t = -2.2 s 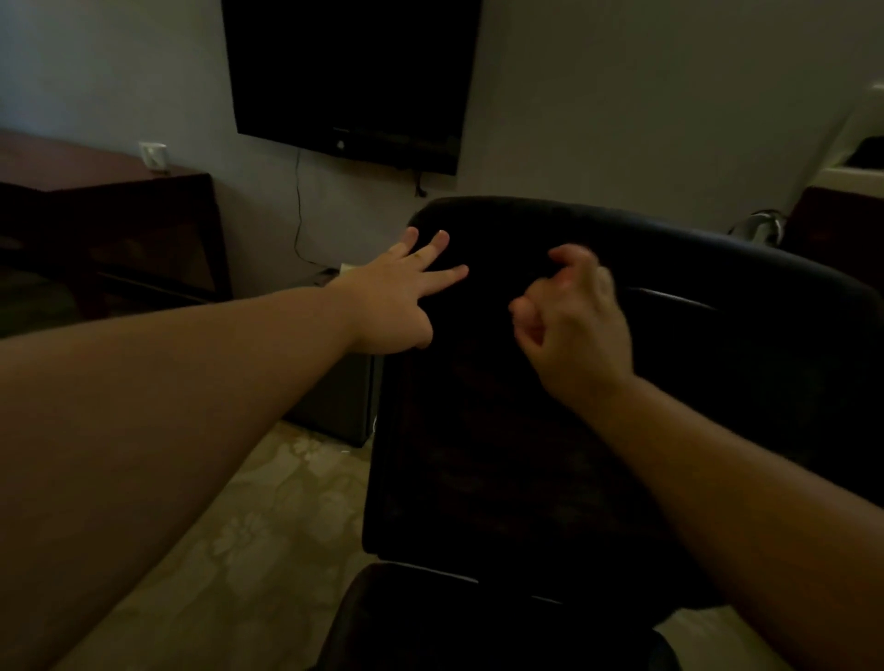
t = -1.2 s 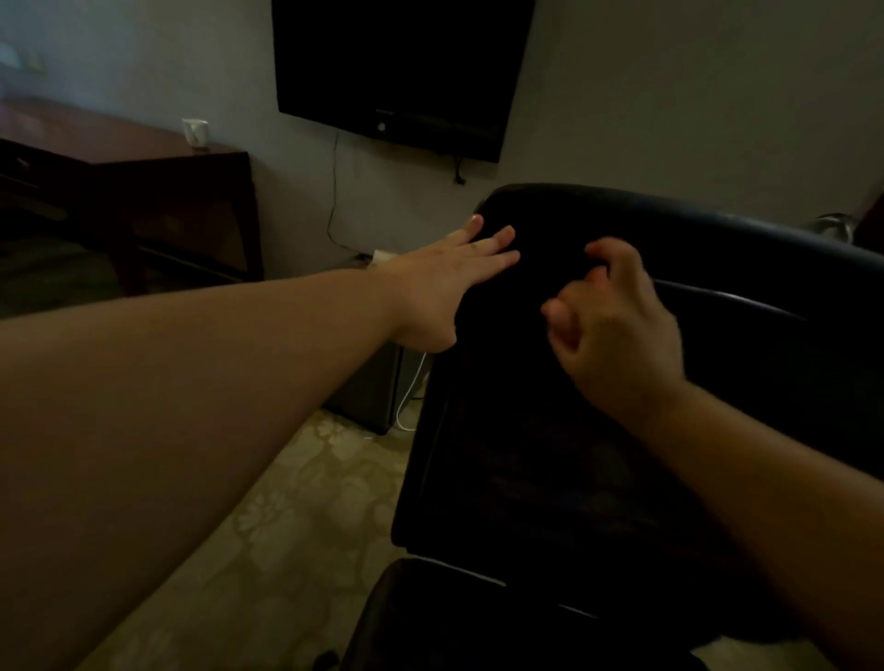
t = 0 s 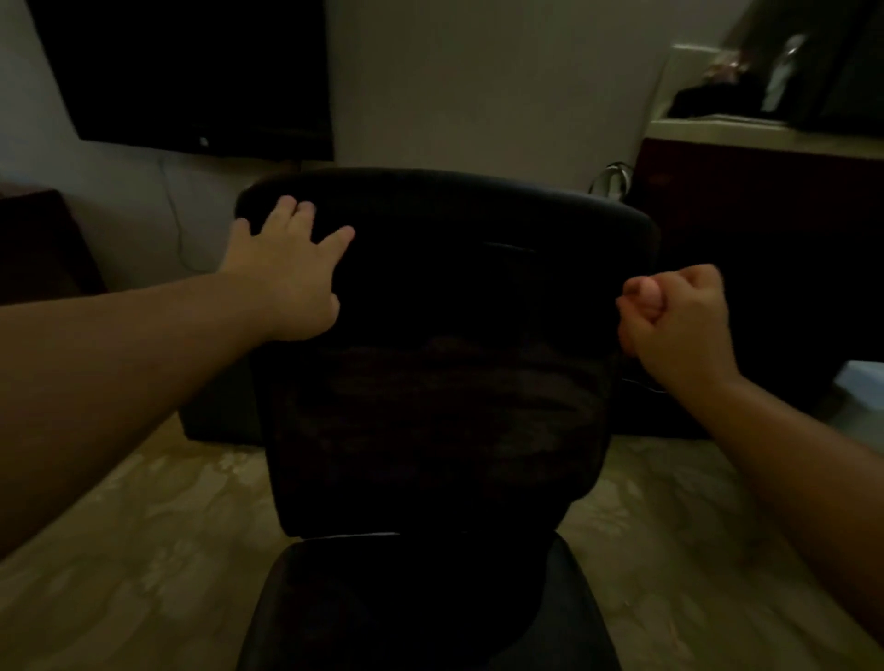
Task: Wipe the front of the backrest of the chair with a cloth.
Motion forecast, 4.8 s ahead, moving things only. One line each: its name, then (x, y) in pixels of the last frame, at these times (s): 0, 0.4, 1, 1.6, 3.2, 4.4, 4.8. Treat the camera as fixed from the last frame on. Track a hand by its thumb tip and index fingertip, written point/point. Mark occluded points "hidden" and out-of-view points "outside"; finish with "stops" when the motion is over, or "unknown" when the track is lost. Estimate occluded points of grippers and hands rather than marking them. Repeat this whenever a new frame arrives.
small pink cloth: (645, 296) (581, 321) (599, 337) (497, 351) (409, 360) (318, 384) (289, 375)
left hand: (339, 295)/(348, 215) (388, 315)/(419, 243) (388, 320)/(420, 245) (391, 321)/(420, 245) (278, 357)/(266, 335) (258, 380)/(289, 362) (262, 379)/(291, 368)
right hand: (626, 303)/(638, 292) (571, 322)/(585, 325) (594, 333)/(607, 334) (495, 354)/(505, 353) (420, 361)/(420, 358) (330, 389)/(319, 375) (298, 387)/(290, 368)

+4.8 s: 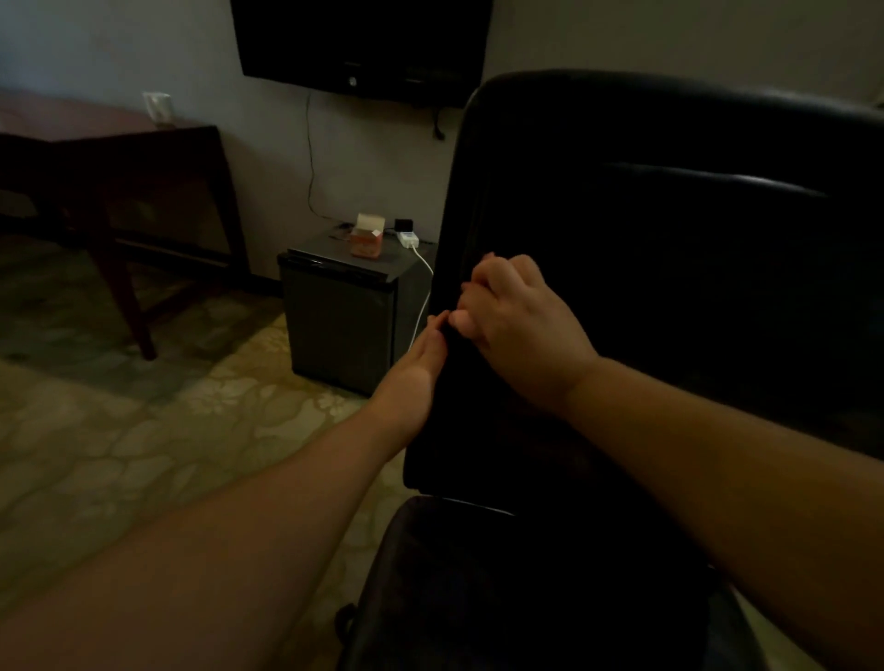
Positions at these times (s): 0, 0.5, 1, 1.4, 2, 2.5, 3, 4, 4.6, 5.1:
small pink cloth: (464, 317) (788, 356) outside (844, 381) (748, 441) (773, 390) (753, 353) (564, 392) (556, 323) (476, 326)
left hand: (443, 315)/(455, 312) (589, 374)/(549, 300) (685, 393)/(695, 311) (670, 408)/(667, 319) (670, 413)/(672, 322) (676, 411)/(675, 322) (497, 373)/(453, 280) (456, 428)/(442, 356) stops
right hand: (471, 333)/(466, 310) (797, 347)/(816, 349) (883, 388)/outside (837, 394)/(865, 371) (753, 441)/(763, 434) (777, 388)/(792, 387) (756, 360)/(776, 350) (581, 394)/(580, 387) (560, 331)/(568, 313) (484, 334)/(487, 311)

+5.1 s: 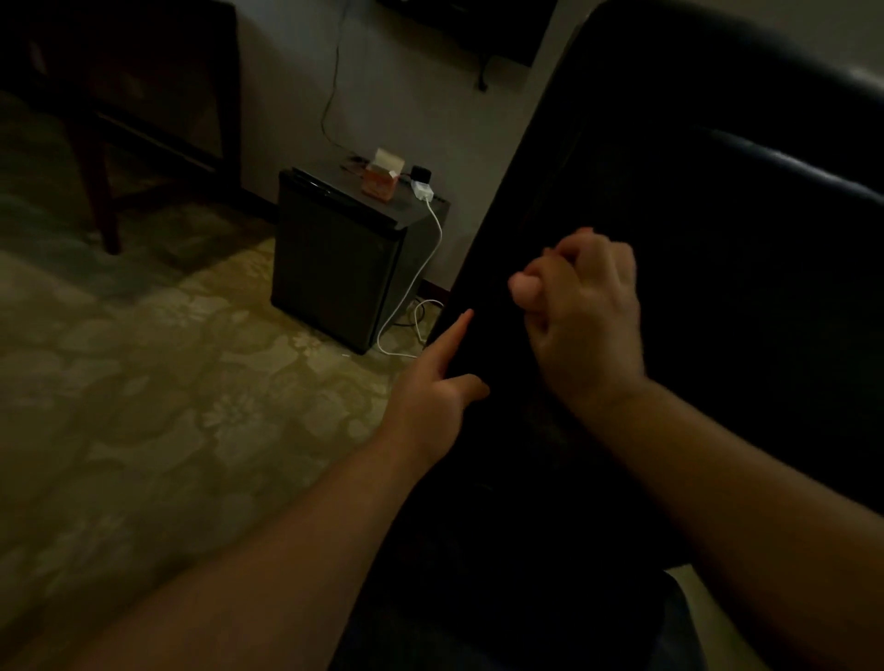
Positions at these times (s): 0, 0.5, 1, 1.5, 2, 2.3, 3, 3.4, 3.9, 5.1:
small pink cloth: (526, 289) (492, 276) (674, 430) (662, 642) (651, 564) (613, 542) (647, 545) (677, 564) (645, 549) (585, 513)
left hand: (483, 395)/(482, 317) (476, 406)/(475, 328) (477, 439)/(457, 381) (520, 591)/(511, 530) (488, 614)/(495, 532) (486, 613)/(493, 533) (493, 609)/(499, 530) (474, 608)/(487, 533) (449, 605)/(451, 508) (417, 583)/(425, 486)
right hand: (535, 300)/(542, 275) (505, 283)/(509, 268) (660, 442)/(680, 413) (666, 608)/(661, 617) (654, 559)/(675, 556) (637, 535)/(629, 532) (669, 532)/(667, 542) (677, 553)/(684, 575) (645, 549)/(652, 540) (602, 512)/(598, 502)

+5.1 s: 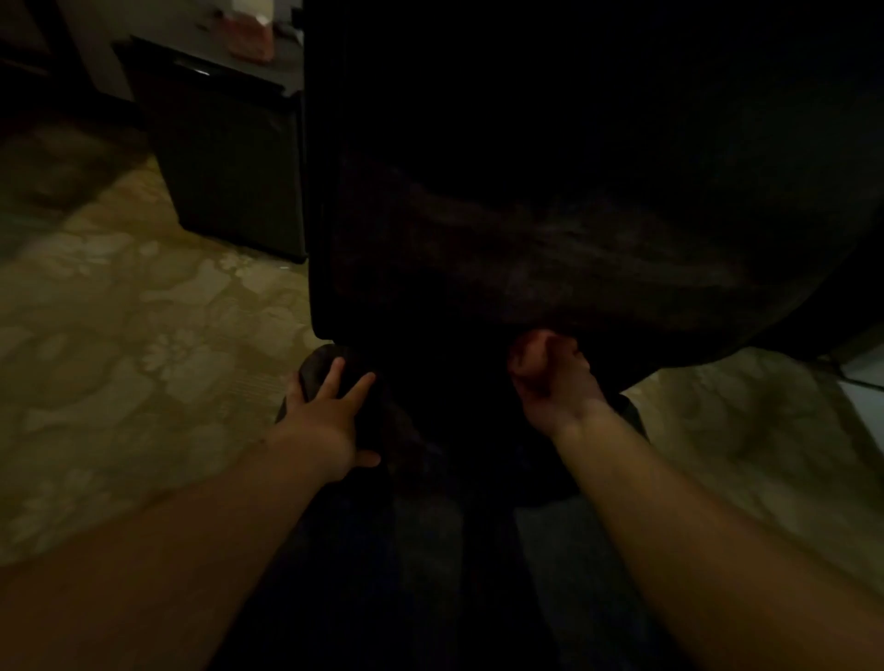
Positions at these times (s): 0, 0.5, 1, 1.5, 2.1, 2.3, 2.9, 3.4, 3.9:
small pink cloth: (532, 356) (506, 357) (498, 340) (493, 342) (442, 328) (417, 339) (353, 317) (468, 341) (686, 364)
left hand: (379, 457)/(369, 369) (381, 458)/(370, 368) (383, 461)/(373, 370) (384, 448)/(361, 376) (373, 458)/(364, 378) (373, 457)/(364, 377) (369, 458)/(366, 388) (366, 457)/(360, 374) (418, 485)/(417, 383)
right hand: (549, 351)/(543, 343) (530, 349)/(523, 339) (519, 329)/(506, 325) (513, 330)/(507, 311) (449, 303)/(448, 304) (432, 320)/(423, 309) (376, 297)/(373, 298) (479, 333)/(490, 334) (699, 350)/(696, 349)

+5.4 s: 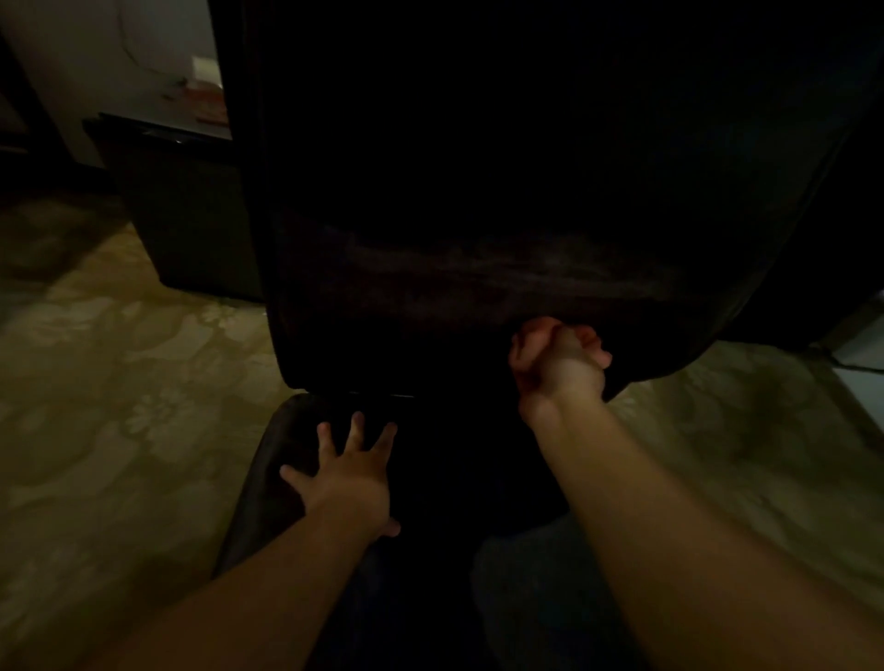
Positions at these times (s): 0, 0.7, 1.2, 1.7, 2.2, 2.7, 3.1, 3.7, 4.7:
small pink cloth: (536, 343) (497, 383) (475, 362) (435, 345) (384, 331) (317, 340) (336, 392) (608, 405) (724, 273)
left hand: (394, 530)/(390, 416) (305, 527)/(315, 414) (307, 526)/(322, 412) stops
right hand: (550, 334)/(569, 331) (508, 359)/(506, 342) (479, 346)/(478, 339) (456, 318)/(459, 323) (396, 297)/(399, 309) (343, 322)/(339, 328) (340, 347)/(364, 358) (598, 397)/(610, 400) (694, 281)/(739, 279)

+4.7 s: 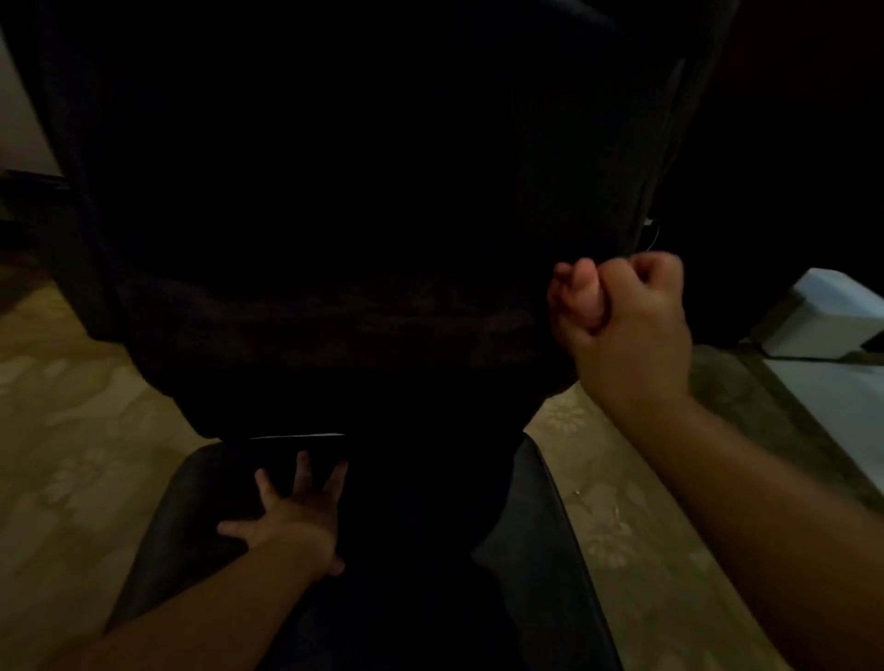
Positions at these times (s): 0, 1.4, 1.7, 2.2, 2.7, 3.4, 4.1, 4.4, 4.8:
small pink cloth: (579, 293) (551, 400) (529, 289) (545, 236) (539, 259) (476, 407) (479, 254) (451, 395) (438, 325)
right hand: (554, 303)/(593, 298) (536, 393)/(552, 397) (516, 287)/(541, 279) (533, 239)/(565, 225) (539, 236)/(562, 238) (469, 399)/(492, 393) (469, 261)/(490, 253) (457, 393)/(447, 375) (427, 327)/(450, 314)

